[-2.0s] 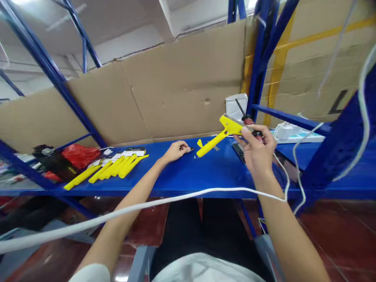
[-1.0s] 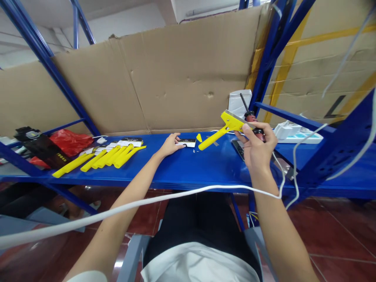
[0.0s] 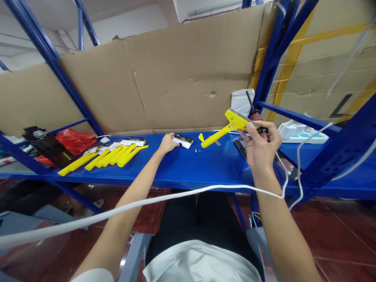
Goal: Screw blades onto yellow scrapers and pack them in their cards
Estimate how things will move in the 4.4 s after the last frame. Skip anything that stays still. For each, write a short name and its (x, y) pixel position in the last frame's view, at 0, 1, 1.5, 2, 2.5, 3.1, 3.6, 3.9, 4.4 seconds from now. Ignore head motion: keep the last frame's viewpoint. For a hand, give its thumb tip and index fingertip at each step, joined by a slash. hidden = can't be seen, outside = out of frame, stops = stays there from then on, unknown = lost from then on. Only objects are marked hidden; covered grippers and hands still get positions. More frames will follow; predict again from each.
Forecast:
yellow scraper with fitted blade: (226, 129) (228, 128) (221, 132) (220, 138) (188, 168) (192, 171) (188, 161) (175, 169) (184, 185)
black and white packaging card: (183, 141) (201, 140) (209, 138) (217, 125) (190, 146) (198, 149) (196, 149) (180, 146) (192, 159)
red and black screwdriver: (256, 116) (260, 115) (247, 118) (239, 121) (213, 134) (218, 133) (215, 131) (214, 133) (201, 138)
left hand: (178, 145)/(178, 138) (196, 146)/(193, 149) (206, 146)/(202, 147) (223, 143)/(207, 128) (196, 150)/(196, 156) (201, 156)/(199, 158) (196, 160)/(193, 157) (179, 148)/(180, 160) (192, 159)/(185, 175)
right hand: (247, 125)/(254, 125) (249, 125)/(257, 126) (239, 128)/(246, 128) (238, 130)/(242, 129) (211, 139)/(210, 141) (207, 145)/(212, 139) (210, 141)/(213, 140) (208, 144)/(211, 144) (198, 157)/(198, 145)

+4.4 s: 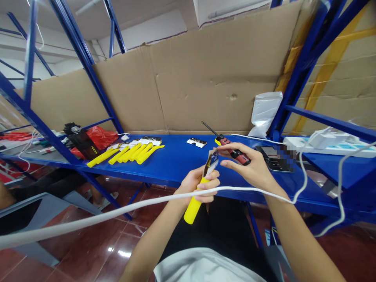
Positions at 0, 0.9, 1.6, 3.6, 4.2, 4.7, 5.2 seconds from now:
yellow scraper with fitted blade: (201, 188) (198, 174) (156, 148) (160, 151) stops
black and white packaging card: (211, 162) (210, 154) (173, 144) stops
red and black screwdriver: (224, 142) (228, 143) (230, 142) (245, 141) (221, 138) (233, 138) (227, 135)
yellow scraper body: (149, 153) (149, 153) (149, 153) (185, 159) (184, 160) (185, 161) (187, 164)
steel scraper blade: (236, 145) (236, 145) (236, 145) (236, 145) (230, 143) (227, 143) (213, 136)
left hand: (212, 162)/(204, 178) (208, 161)/(206, 161) (167, 144)/(167, 149) (191, 149)/(187, 149) (187, 149)/(184, 148) (189, 149)/(186, 148) (192, 153)/(190, 152)
right hand: (219, 161)/(220, 149) (225, 153)/(225, 152) (228, 151)/(226, 152) (238, 143)/(240, 132) (218, 145)/(222, 142) (227, 144)/(231, 144) (208, 136)/(221, 136)

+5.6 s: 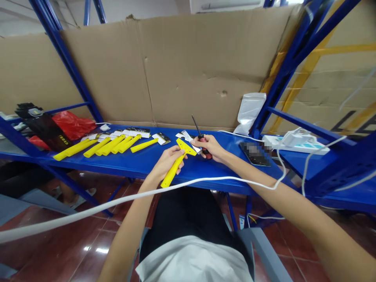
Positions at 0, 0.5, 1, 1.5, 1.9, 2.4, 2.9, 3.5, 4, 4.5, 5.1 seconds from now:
red and black screwdriver: (201, 140) (197, 142) (201, 138) (205, 136) (206, 138) (205, 138) (209, 138) (207, 139) (210, 126) (196, 140) (192, 143)
steel scraper blade: (190, 141) (187, 148) (186, 149) (186, 147) (187, 149) (187, 149) (187, 149) (187, 149) (187, 148) (181, 146) (189, 151)
small yellow clamp plate: (205, 136) (205, 136) (203, 136) (200, 136) (202, 140) (201, 141) (204, 141) (203, 136) (202, 129) (190, 150) (189, 153)
right hand: (190, 143)/(195, 145) (184, 150)/(191, 152) (191, 138)/(195, 144) (200, 140)/(201, 139) (202, 140)/(204, 142) (201, 141)/(203, 140) (205, 142)/(208, 142) (209, 143)/(207, 141) (197, 122)/(200, 126) (184, 142)/(187, 143) (184, 147)/(186, 148)

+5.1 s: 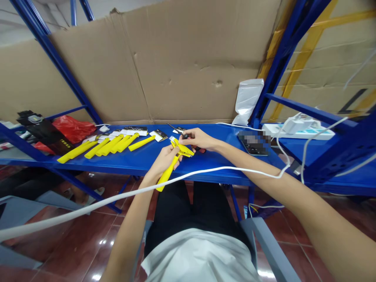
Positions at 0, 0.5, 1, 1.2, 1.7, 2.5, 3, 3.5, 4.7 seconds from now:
red and black screwdriver: (186, 137) (184, 136) (185, 136) (186, 136) (185, 136) (187, 133) (221, 209) (228, 198) (230, 205)
yellow scraper body: (172, 164) (171, 163) (172, 163) (172, 163) (171, 163) (170, 161) (164, 158) (164, 161) (170, 160)
steel scraper blade: (183, 146) (182, 146) (180, 144) (181, 144) (181, 144) (179, 143) (167, 136) (168, 138) (175, 139)
small yellow clamp plate: (183, 147) (204, 171) hidden hidden hidden hidden hidden hidden (232, 218)
left hand: (183, 145)/(181, 152) (187, 151)/(182, 152) (186, 144)/(181, 148) (184, 141)/(182, 148) (184, 141)/(182, 148) (179, 140)/(177, 148) (164, 134)/(168, 146) (164, 137)/(171, 150) (173, 137)/(177, 149)
right hand: (177, 142)/(180, 143) (177, 143)/(179, 142) (177, 143)/(180, 141) (178, 144)/(180, 141) (177, 144)/(180, 142) (175, 141)/(184, 137) (220, 212)/(217, 215) (224, 208)/(228, 208) (219, 210)/(220, 209)

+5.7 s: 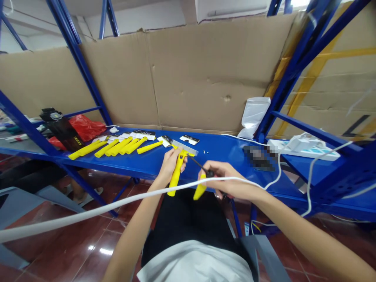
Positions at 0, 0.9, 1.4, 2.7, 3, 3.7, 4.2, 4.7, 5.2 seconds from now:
red and black screwdriver: (210, 174) (199, 140) (199, 139) (195, 142) (195, 140) (195, 142) (195, 143) (194, 144) (196, 142)
small yellow clamp plate: (200, 186) (177, 138) (179, 142) (179, 144) (179, 144) (180, 145) (185, 147) (187, 149) (189, 149)
left hand: (185, 145)/(183, 154) (182, 144)/(181, 151) (182, 143)/(180, 150) (186, 143)/(184, 149) (186, 143)/(183, 149) (186, 144)/(183, 149) (189, 147)/(187, 152) (193, 151)/(190, 154) (193, 151)/(188, 157)
right hand: (198, 181)/(203, 179) (183, 137)/(192, 139) (185, 138)/(190, 137) (182, 144)/(184, 142) (183, 143)/(185, 142) (183, 144)/(186, 143) stops

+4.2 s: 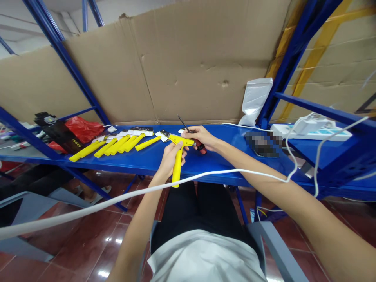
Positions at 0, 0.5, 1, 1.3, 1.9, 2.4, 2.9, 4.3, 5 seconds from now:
red and black screwdriver: (192, 136) (191, 137) (193, 134) (193, 133) (193, 133) (191, 136) (192, 135) (213, 136) (211, 136)
left hand: (185, 140)/(184, 145) (189, 143)/(187, 147) (190, 143)/(186, 151) (189, 143)/(185, 152) (187, 144)/(186, 151) (187, 144)/(185, 151) (191, 142)/(188, 151) (180, 138)/(185, 144) (182, 138)/(186, 145)
right hand: (179, 136)/(184, 137) (179, 137)/(182, 142) (181, 137)/(183, 139) (182, 139)/(185, 139) (181, 139)/(184, 139) (179, 138)/(184, 141) (181, 137)/(183, 139) (205, 148)/(208, 143) (203, 148)/(206, 143)

